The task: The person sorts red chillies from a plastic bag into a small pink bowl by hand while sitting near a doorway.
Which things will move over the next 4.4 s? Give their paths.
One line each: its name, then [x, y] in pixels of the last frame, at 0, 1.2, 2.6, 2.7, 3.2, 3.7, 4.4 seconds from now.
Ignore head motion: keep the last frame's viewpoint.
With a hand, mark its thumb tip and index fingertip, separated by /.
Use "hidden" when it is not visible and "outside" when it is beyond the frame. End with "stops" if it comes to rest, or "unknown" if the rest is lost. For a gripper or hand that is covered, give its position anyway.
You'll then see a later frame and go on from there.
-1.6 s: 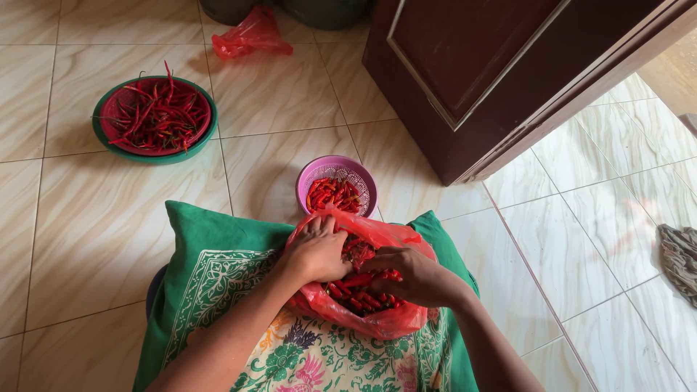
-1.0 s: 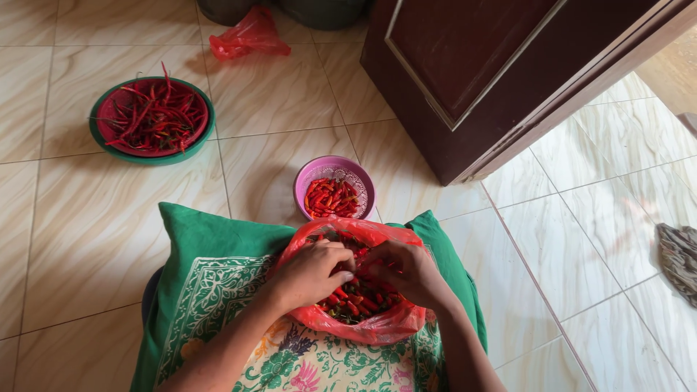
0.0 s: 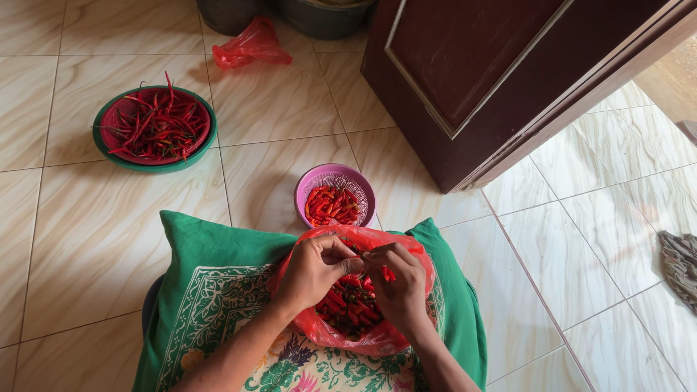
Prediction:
small red chilli: [383, 270] [372, 219] hidden hidden hidden hidden hidden
small red chilli: hidden hidden hidden [343, 264] [349, 264] [351, 271] [355, 281]
left hand: [361, 263]/[357, 259] [350, 258]/[345, 222] [311, 266]/[314, 257] [301, 271]/[310, 257] [319, 271]/[323, 253] [348, 278]/[341, 267] [351, 287]/[350, 279]
right hand: [369, 266]/[367, 256] [379, 221]/[376, 217] [339, 272]/[339, 258] [328, 273]/[328, 259] [331, 274]/[335, 263] [352, 279]/[352, 275] [362, 274]/[361, 279]

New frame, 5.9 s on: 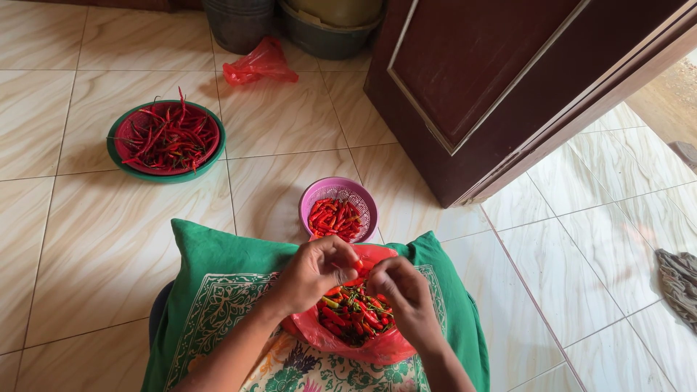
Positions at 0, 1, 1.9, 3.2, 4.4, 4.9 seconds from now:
small red chilli: hidden hidden [358, 281] [395, 283] hidden hidden
left hand: [357, 273]/[356, 264] [332, 336]/[329, 306] [355, 292]/[355, 270] [367, 283]/[371, 276] [352, 340]/[353, 306] [353, 297]/[356, 288]
right hand: [377, 276]/[374, 276] [365, 304]/[359, 280] [368, 287]/[368, 282] [380, 269]/[380, 265] [376, 243]/[378, 224] [384, 301]/[384, 284]

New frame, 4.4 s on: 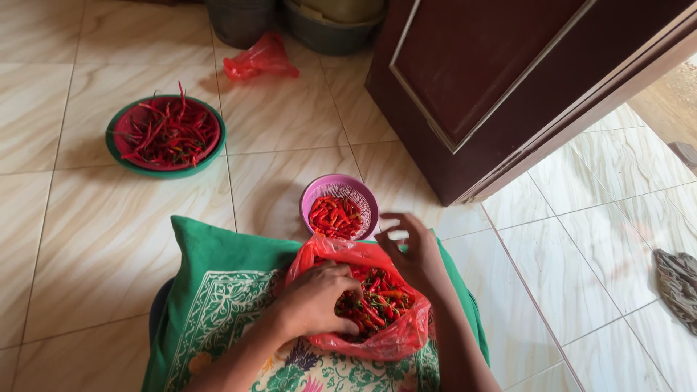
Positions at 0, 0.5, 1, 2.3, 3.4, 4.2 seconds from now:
small orange chilli: hidden hidden [355, 277] hidden [368, 268] [328, 269]
left hand: [353, 333]/[354, 300] [354, 290]/[357, 282] [354, 265]/[360, 258] [365, 276]/[370, 270] [367, 278]/[370, 283] [299, 216]/[318, 227]
right hand: [379, 237]/[380, 218] [385, 294]/[385, 278] [402, 300]/[397, 284] [369, 267]/[368, 260] [370, 279]/[363, 267] [341, 279]/[341, 270]

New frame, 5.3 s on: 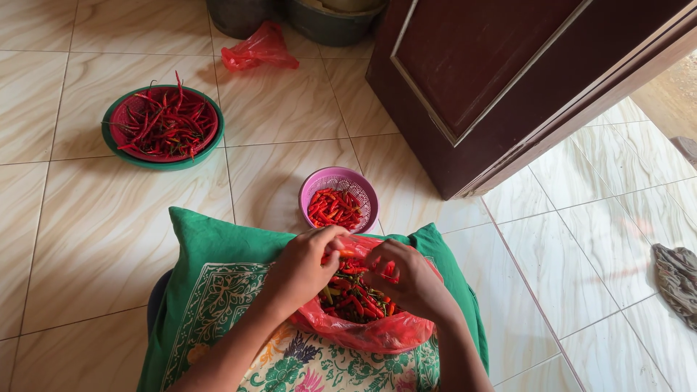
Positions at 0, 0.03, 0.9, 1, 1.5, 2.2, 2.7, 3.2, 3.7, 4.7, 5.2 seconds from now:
small red chilli: hidden hidden hidden hidden hidden [400, 281] [398, 277] [396, 272] [393, 262] [365, 199] hidden
left hand: [335, 253]/[342, 236] [339, 255]/[346, 236] [319, 281]/[319, 253] [320, 281]/[321, 255] [343, 284]/[350, 264] [364, 277]/[366, 266] [368, 293]/[367, 281] [366, 264]/[362, 258] [363, 257]/[363, 255] [367, 301]/[359, 258] [347, 294]/[350, 275]
right hand: [364, 277]/[367, 265] [363, 272]/[365, 260] [353, 278]/[342, 246] [355, 281]/[349, 250] [380, 295]/[374, 277] [375, 280]/[373, 268] [380, 285]/[379, 285] [379, 263]/[376, 255] [378, 260]/[378, 258] [382, 214]/[383, 197] [366, 295]/[367, 283]

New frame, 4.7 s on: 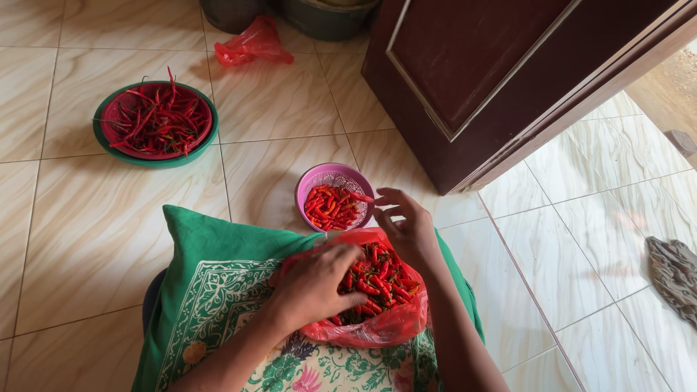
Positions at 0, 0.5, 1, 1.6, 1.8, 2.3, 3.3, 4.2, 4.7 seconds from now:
small red chilli: hidden hidden [369, 268] [367, 282] [369, 286] [360, 267] hidden hidden hidden
small red chilli: hidden hidden hidden hidden hidden hidden [394, 285] [364, 275] [400, 297]
left hand: [365, 301]/[358, 258] [345, 294]/[348, 275] [365, 285]/[368, 247] [369, 295]/[365, 280] [369, 292]/[368, 283] [361, 275]/[357, 262] [359, 294]/[357, 267] [361, 284]/[360, 280] [358, 278]/[364, 270]
right hand: [380, 214]/[381, 196] [364, 295]/[365, 283] [370, 274]/[369, 258] [378, 278]/[379, 280] [382, 271]/[378, 276] [366, 272]/[365, 266] [375, 286]/[369, 274] [371, 282]/[369, 279] [376, 297]/[371, 287]

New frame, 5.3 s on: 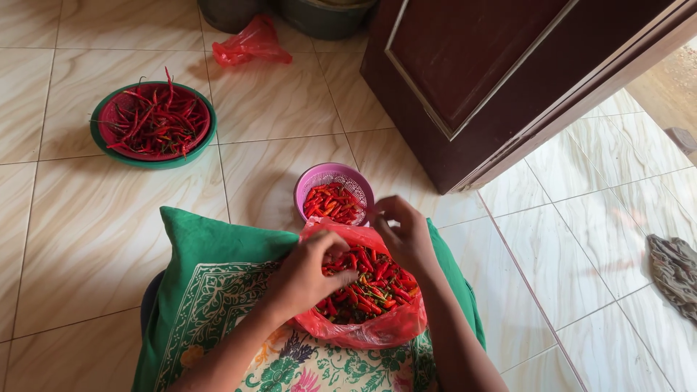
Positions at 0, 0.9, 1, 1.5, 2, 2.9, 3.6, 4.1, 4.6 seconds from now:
small red chilli: hidden [349, 282] [349, 283] [357, 263] hidden hidden hidden hidden hidden
small green chilli: hidden hidden hidden hidden hidden [342, 269] [351, 267] stops
left hand: [357, 277]/[344, 253] [348, 291]/[344, 280] [348, 293]/[346, 282] [360, 276]/[356, 261] [320, 276]/[330, 252] [344, 280]/[344, 255] [346, 269]/[348, 253] [354, 274]/[351, 260] [355, 270]/[352, 253]
right hand: [374, 216]/[374, 210] [362, 255]/[363, 240] [358, 260]/[359, 248] [367, 263]/[369, 261] [376, 231]/[379, 212] [350, 281]/[352, 272] [359, 268]/[359, 261] [367, 259]/[361, 265] [362, 270]/[362, 261]

